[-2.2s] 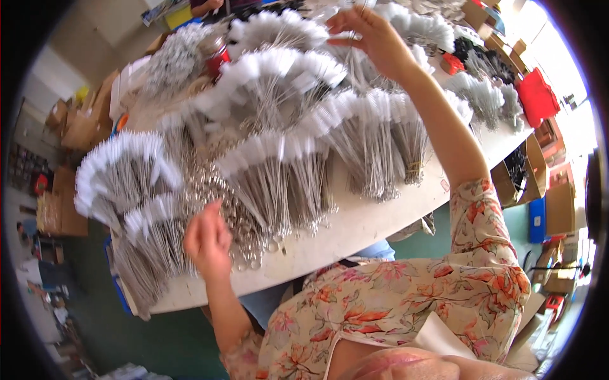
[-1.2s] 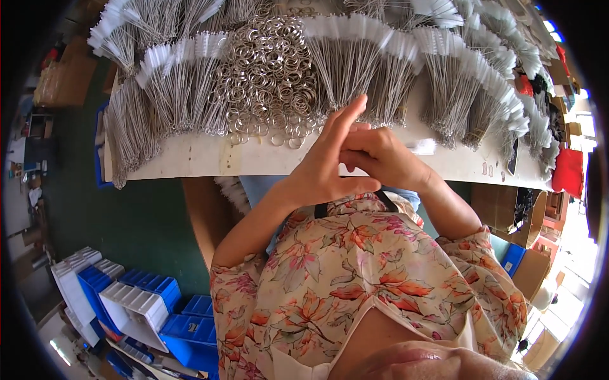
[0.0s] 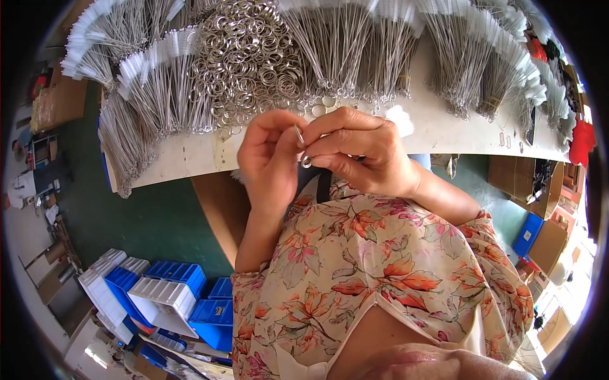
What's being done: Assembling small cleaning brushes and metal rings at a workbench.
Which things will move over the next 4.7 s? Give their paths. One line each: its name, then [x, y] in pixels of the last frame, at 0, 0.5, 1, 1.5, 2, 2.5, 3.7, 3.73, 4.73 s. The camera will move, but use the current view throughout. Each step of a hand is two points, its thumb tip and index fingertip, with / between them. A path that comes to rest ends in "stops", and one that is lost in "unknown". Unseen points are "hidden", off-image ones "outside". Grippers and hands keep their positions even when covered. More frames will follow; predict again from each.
bunch of white wire brushes: [381, 130] [399, 119] [300, 136] [297, 142] [298, 151] [292, 122] [300, 151] [300, 151] [290, 146]
metal ring: [299, 135] [301, 154] [289, 141] [291, 141] [292, 144] [288, 136] [296, 147] [295, 147] [288, 143]
left hand: [289, 129]/[291, 119] [297, 154]/[297, 137] [287, 148]/[274, 119] [285, 146]/[284, 118] [289, 150]/[287, 123] [285, 147]/[278, 123] [296, 156]/[291, 127] [295, 157]/[290, 128] [289, 142]/[276, 113]
right hand: [321, 158]/[313, 150] [334, 170]/[323, 163] [309, 136]/[298, 143] [308, 142]/[308, 141] [309, 144]/[308, 142] [303, 125]/[302, 124] [313, 153]/[307, 149] [313, 155]/[308, 149] [311, 139]/[303, 136]

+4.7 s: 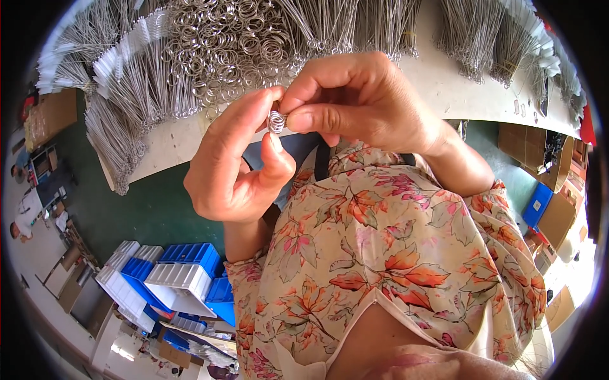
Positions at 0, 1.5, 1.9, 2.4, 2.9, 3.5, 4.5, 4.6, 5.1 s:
bunch of white wire brushes: [278, 122] [380, 92] [365, 91] stops
metal ring: [271, 122] [307, 127] [295, 124] [295, 124] [295, 124] [295, 124] hidden hidden hidden
bunch of white wire brushes: hidden hidden hidden hidden [514, 11] [538, 62] [325, 108] [363, 87] [347, 90]
left hand: [270, 122]/[248, 89] [129, 77]/[128, 78] [138, 72]/[136, 79] [89, 125]/[92, 128] [90, 132]/[90, 133] [98, 123]/[108, 112] [334, 54]/[329, 47] [367, 73]/[373, 62] [357, 133]/[326, 31]
right hand: [295, 116]/[287, 112] [326, 121]/[316, 113] outside unknown

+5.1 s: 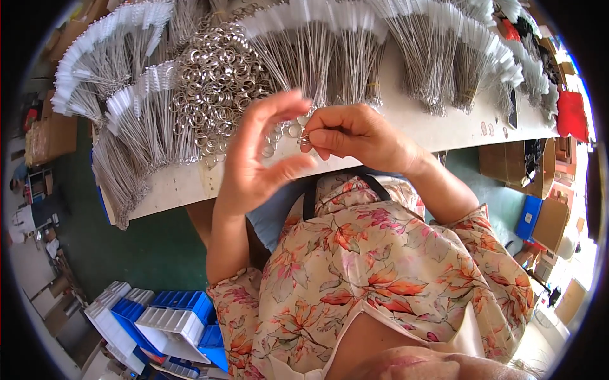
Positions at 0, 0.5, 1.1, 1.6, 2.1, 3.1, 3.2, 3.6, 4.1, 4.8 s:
bunch of white wire brushes: [340, 140] [340, 140] [332, 154] [294, 151] [269, 147] [233, 173] [230, 195] [209, 264] [232, 194] hidden
metal ring: hidden [283, 164] [270, 162] [269, 146] [262, 140] [219, 174] [192, 201] [216, 230] hidden hidden
bunch of white wire brushes: [319, 140] [475, 139] [327, 158] [288, 129] [270, 145] [227, 187] [222, 216] [209, 265] [230, 196] hidden
left hand: [325, 172]/[300, 95] [280, 162]/[268, 158] [263, 164]/[268, 151] [269, 156]/[251, 121] [253, 136]/[251, 117] [186, 180]/[208, 170] [166, 202]/[182, 189] [211, 229]/[212, 230] [251, 178]/[248, 176] [90, 66]/[84, 68]
right hand: [313, 135]/[310, 142] [418, 134]/[419, 133] [301, 168]/[295, 164] [295, 135]/[287, 145] [280, 144]/[277, 142] [245, 180]/[239, 172] [250, 175]/[243, 166] [300, 170]/[298, 166] [306, 194]/[306, 189] [300, 2]/[294, 3]

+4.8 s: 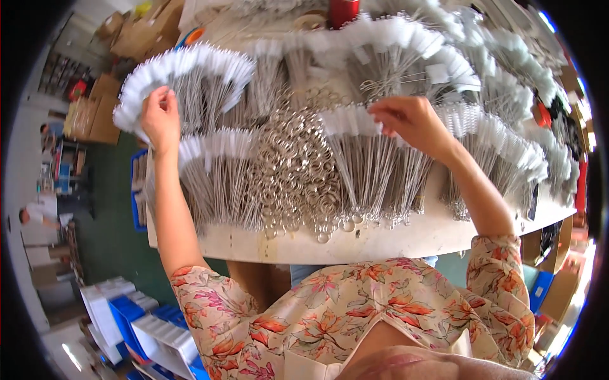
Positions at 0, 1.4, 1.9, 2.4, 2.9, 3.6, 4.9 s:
bunch of white wire brushes: hidden [477, 62] [519, 60] [518, 81] [367, 138] [437, 217] [378, 230]
left hand: [169, 95]/[162, 94] [234, 71]/[233, 72] [214, 137]/[221, 127] [227, 193]/[239, 193] [384, 169]/[387, 158] [373, 240]/[342, 184] [303, 198]/[305, 198]
right hand: [380, 116]/[375, 114] [467, 72]/[469, 70] [515, 60]/[512, 60] [512, 87]/[518, 88] [387, 170]/[381, 140] [391, 218]/[387, 216] [351, 233]/[348, 229]

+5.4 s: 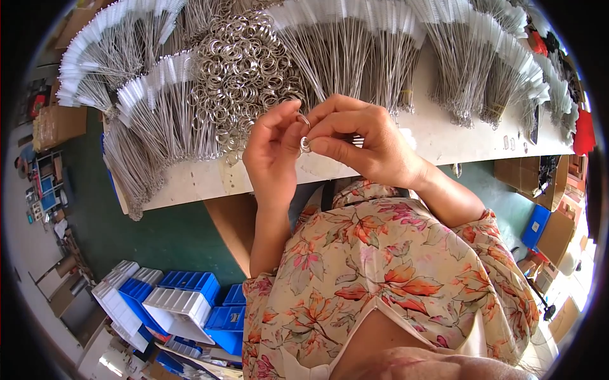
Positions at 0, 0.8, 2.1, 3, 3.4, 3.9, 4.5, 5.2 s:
bunch of white wire brushes: [360, 142] [373, 145] [350, 143] [383, 143] stops
metal ring: [302, 121] [300, 149] [291, 147] [324, 167] stops
bunch of white wire brushes: hidden hidden hidden hidden [360, 23] [500, 58] [535, 100] [501, 57]
left hand: [294, 121]/[293, 108] [301, 159]/[294, 134] [284, 154]/[282, 127] [127, 154]/[126, 157] [143, 105]/[140, 110] [119, 102]/[120, 94] [163, 112]/[175, 100] [351, 100]/[360, 79]
right hand: [319, 148]/[313, 139] [323, 168]/[319, 162] [314, 160]/[312, 152] [357, 41]/[366, 38] [354, 37]/[356, 39] [500, 61]/[498, 62] [530, 96]/[528, 100] [501, 70]/[482, 52]

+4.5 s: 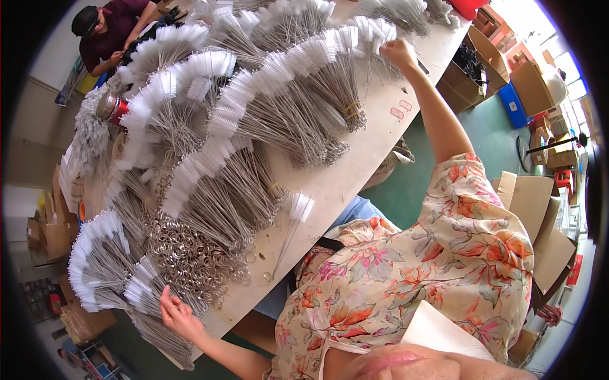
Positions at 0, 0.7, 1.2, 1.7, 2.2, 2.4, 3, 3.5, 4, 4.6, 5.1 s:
bunch of white wire brushes: [293, 228] [293, 228] [293, 228] [293, 228] [293, 228] [288, 231] [264, 276] [248, 291] [224, 303] [217, 299] [216, 313]
metal ring: [267, 276] [267, 276] [267, 276] [267, 276] [267, 276] [263, 272] [234, 300] [224, 302] [206, 309] [201, 303] [191, 319]
bunch of white wire brushes: [385, 43] [247, 134] [244, 263] [255, 259] [379, 144] [341, 201] [279, 259] [231, 288] [217, 308] [211, 305] [211, 323]
left hand: [159, 300]/[161, 288] [221, 248]/[217, 231] [246, 252]/[236, 252] [255, 293]/[214, 259] [264, 278]/[254, 277] [265, 274]/[262, 277] [232, 299]/[227, 292] [226, 303]/[207, 294] [207, 311]/[190, 301] [196, 308]/[195, 302] [184, 321]/[186, 314]
right hand: [378, 46]/[382, 50] [254, 142]/[239, 147] [215, 220]/[210, 235] [241, 277]/[244, 275] [344, 186]/[342, 185] [312, 227]/[310, 225] [263, 289]/[259, 287] [231, 293]/[235, 295] [220, 307]/[218, 301] [209, 304]/[211, 301] [206, 317]/[205, 312]

